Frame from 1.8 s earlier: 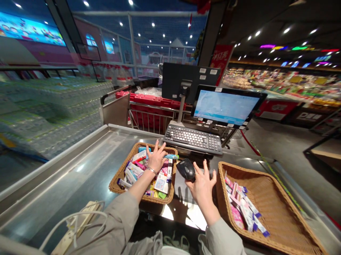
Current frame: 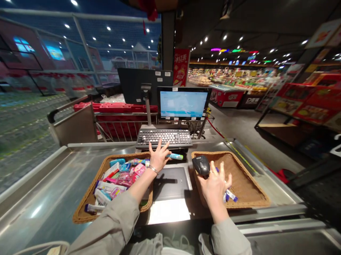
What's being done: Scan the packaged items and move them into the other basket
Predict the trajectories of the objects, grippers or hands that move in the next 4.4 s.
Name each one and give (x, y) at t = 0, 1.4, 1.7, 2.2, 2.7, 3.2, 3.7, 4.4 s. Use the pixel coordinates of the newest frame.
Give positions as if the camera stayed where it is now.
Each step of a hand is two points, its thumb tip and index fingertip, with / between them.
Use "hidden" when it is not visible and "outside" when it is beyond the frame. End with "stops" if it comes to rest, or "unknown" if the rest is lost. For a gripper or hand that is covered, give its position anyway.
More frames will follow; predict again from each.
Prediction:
black handheld barcode scanner: (201, 166) (233, 175) (217, 168) (194, 162) (181, 162) (177, 162) (176, 160) (168, 162)
blue tube pack with green end: (175, 157) hidden (233, 204) stops
left hand: (170, 157)/(170, 155) (198, 163)/(203, 156) (183, 162)/(186, 155) (152, 165)/(155, 156) (135, 173)/(139, 163) (140, 178)/(142, 165) (141, 177)/(145, 165) (133, 175)/(133, 162)
right hand: (201, 172)/(206, 167) (232, 179)/(237, 177) (215, 172)/(221, 168) (193, 167)/(197, 164) (180, 168)/(184, 164) (176, 167)/(180, 164) (175, 165)/(179, 162) (168, 168)/(171, 164)

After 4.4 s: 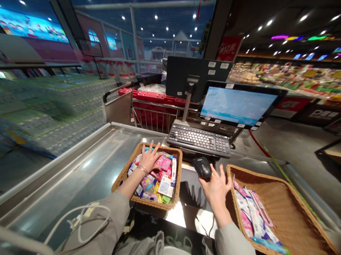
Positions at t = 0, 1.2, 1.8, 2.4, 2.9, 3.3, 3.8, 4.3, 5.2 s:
black handheld barcode scanner: (202, 167) (184, 173) (184, 173) (202, 171) (223, 176) (247, 187) (276, 204) (304, 221) (272, 197)
flat pink packet: (164, 164) (166, 163) (167, 162) (178, 162) (195, 164) (214, 172) (240, 187) (261, 203) (253, 195)
left hand: (162, 168)/(163, 155) (166, 171)/(163, 156) (166, 169)/(163, 156) (176, 167)/(174, 153) (192, 169)/(192, 155) (209, 178)/(211, 160) (233, 191)/(238, 174) (249, 204)/(261, 188) (228, 181)/(233, 167)
right hand: (202, 175)/(205, 171) (187, 181)/(186, 176) (188, 182)/(187, 175) (204, 179)/(205, 176) (224, 185)/(227, 179) (246, 195)/(251, 193) (277, 212)/(283, 209) (304, 228)/(314, 228) (270, 200)/(279, 200)

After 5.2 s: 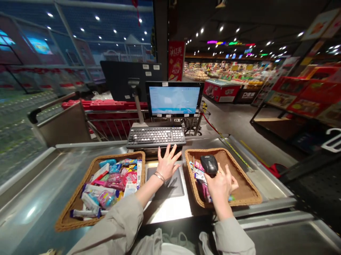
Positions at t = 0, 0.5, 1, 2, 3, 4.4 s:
black handheld barcode scanner: (209, 165) (190, 161) (174, 162) (162, 158) (153, 161) (156, 163)
slim white box with purple end: (139, 171) (139, 171) (139, 171) (134, 181) (129, 175) (129, 172)
left hand: (181, 165)/(182, 152) (147, 163)/(146, 153) (131, 170)/(135, 161) (138, 169)/(139, 169) (121, 178)/(121, 177) (124, 174)/(123, 172)
right hand: (207, 168)/(214, 165) (189, 166)/(193, 162) (172, 168)/(177, 161) (162, 164)/(165, 160) (154, 167)/(156, 163) (157, 170)/(158, 163)

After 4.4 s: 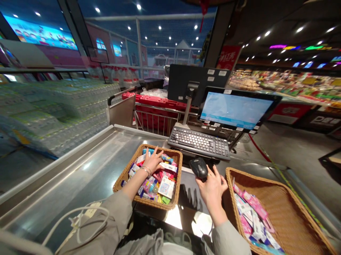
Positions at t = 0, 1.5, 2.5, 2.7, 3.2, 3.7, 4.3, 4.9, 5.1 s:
black handheld barcode scanner: (199, 169) (185, 171) (214, 174) (223, 177) (246, 190) (280, 211) (309, 233) (281, 209) (265, 198)
slim white box with purple end: (168, 166) (173, 157) (200, 159) (210, 162) (235, 173) (258, 189) (282, 215) stops
left hand: (164, 166)/(163, 164) (166, 159)/(166, 155) (188, 160)/(188, 155) (196, 162)/(195, 157) (215, 169)/(215, 164) (231, 178)/(231, 174) (255, 194)/(266, 190) (241, 185)/(246, 177) (229, 180)/(232, 170)
right hand: (200, 176)/(201, 170) (187, 177)/(187, 172) (215, 182)/(219, 175) (224, 186)/(228, 178) (245, 196)/(254, 193) (279, 216)/(288, 215) (305, 238)/(313, 239) (280, 216)/(288, 215) (263, 204)/(271, 202)

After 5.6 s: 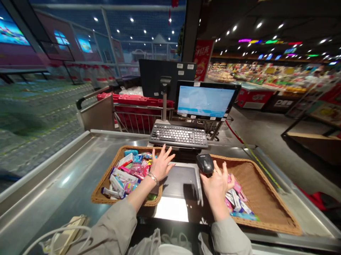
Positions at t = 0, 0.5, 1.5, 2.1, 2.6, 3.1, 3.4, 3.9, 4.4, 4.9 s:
black handheld barcode scanner: (205, 164) (189, 162) (184, 163) (181, 164) (177, 165) (170, 165) (166, 167) (164, 168) (165, 168) (181, 164)
white box with orange edge: (152, 183) (152, 183) (152, 183) (150, 173) (150, 161) (153, 158) (154, 159) (154, 159) (155, 159) (164, 157)
left hand: (174, 164)/(176, 156) (153, 170)/(153, 158) (147, 195)/(150, 172) (148, 181)/(148, 163) (148, 168)/(144, 154) (153, 166)/(148, 151) (154, 166)/(149, 151) (154, 166)/(150, 151) (155, 166)/(151, 150) (163, 165)/(159, 149)
right hand: (205, 170)/(208, 166) (189, 168)/(191, 166) (184, 170)/(187, 167) (183, 172)/(184, 166) (179, 171)/(180, 166) (174, 173)/(173, 166) (170, 174)/(169, 167) (168, 175)/(166, 168) (170, 175)/(167, 167) (184, 172)/(184, 165)

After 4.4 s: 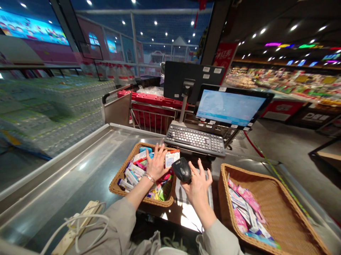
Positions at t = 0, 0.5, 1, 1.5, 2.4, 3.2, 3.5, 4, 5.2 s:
black handheld barcode scanner: (182, 170) (198, 169) (220, 175) (252, 190) (307, 223) (250, 187) (235, 178) (212, 170) (199, 167)
white box with orange edge: (172, 159) (181, 159) (199, 163) (223, 174) (258, 195) hidden hidden (243, 198) (243, 198)
left hand: (170, 166)/(168, 150) (178, 167)/(176, 150) (194, 171)/(194, 153) (218, 181)/(219, 161) (248, 197)/(254, 177) (218, 181)/(216, 163) (200, 176)/(196, 159) (171, 172)/(165, 156) (165, 182)/(160, 164)
right hand: (186, 178)/(184, 169) (201, 178)/(202, 170) (221, 183)/(224, 177) (250, 195)/(256, 193) (301, 225)/(310, 227) unknown

